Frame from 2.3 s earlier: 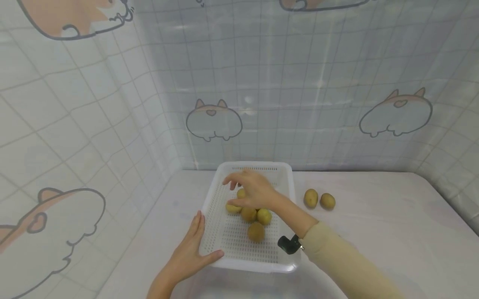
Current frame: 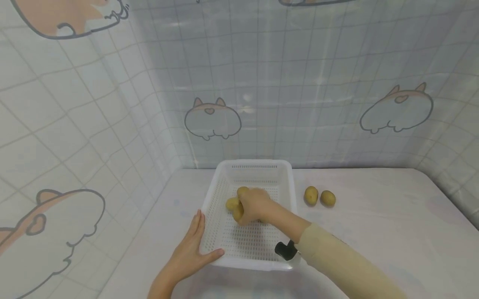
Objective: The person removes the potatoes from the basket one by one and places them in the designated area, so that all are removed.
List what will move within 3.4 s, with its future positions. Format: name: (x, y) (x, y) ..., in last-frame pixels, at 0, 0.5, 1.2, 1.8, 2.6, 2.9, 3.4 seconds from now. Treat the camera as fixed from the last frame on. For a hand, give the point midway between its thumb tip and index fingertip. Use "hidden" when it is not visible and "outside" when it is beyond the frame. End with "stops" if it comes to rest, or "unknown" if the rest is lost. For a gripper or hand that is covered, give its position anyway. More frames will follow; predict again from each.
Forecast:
round brown potato: (239, 213) (232, 188) (235, 177) (247, 174) (265, 173) (275, 173) (291, 174)
right hand: (236, 215) (224, 192) (228, 180) (240, 177) (260, 175) (270, 176) (286, 176)

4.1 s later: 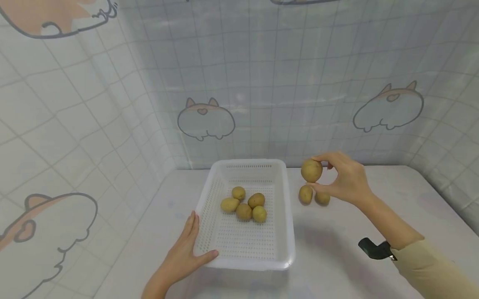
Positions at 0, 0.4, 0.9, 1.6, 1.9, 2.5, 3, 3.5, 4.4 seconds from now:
round brown potato: (311, 170) (322, 171) (333, 171) (341, 176) (343, 180) (342, 189) (339, 196) (336, 194) (337, 193)
right hand: (306, 172) (318, 172) (330, 173) (339, 180) (340, 183) (338, 193) (335, 198) (330, 195) (333, 189)

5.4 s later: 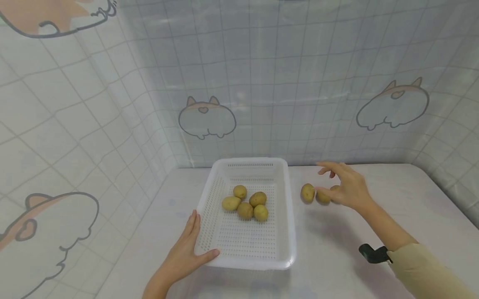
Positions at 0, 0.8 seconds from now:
right hand: (313, 178) (274, 177)

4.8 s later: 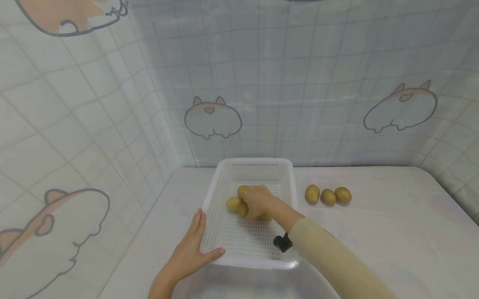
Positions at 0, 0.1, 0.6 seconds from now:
oval brown potato: (245, 209) (241, 206) (236, 184)
right hand: (239, 211) (235, 209) (229, 187)

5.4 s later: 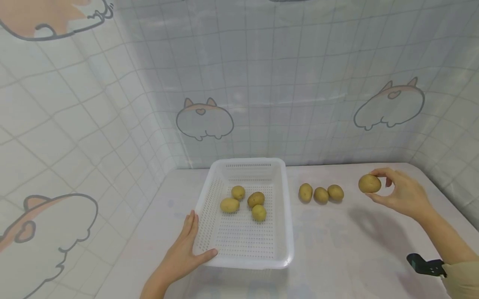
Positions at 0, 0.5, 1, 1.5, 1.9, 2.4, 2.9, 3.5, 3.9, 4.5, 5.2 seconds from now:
oval brown potato: (370, 184) (366, 188) (361, 193) (353, 197) stops
right hand: (368, 188) (364, 191) (356, 196) (347, 198) (346, 196) (346, 197) (350, 192) (337, 181) (323, 175) (294, 174) (269, 178)

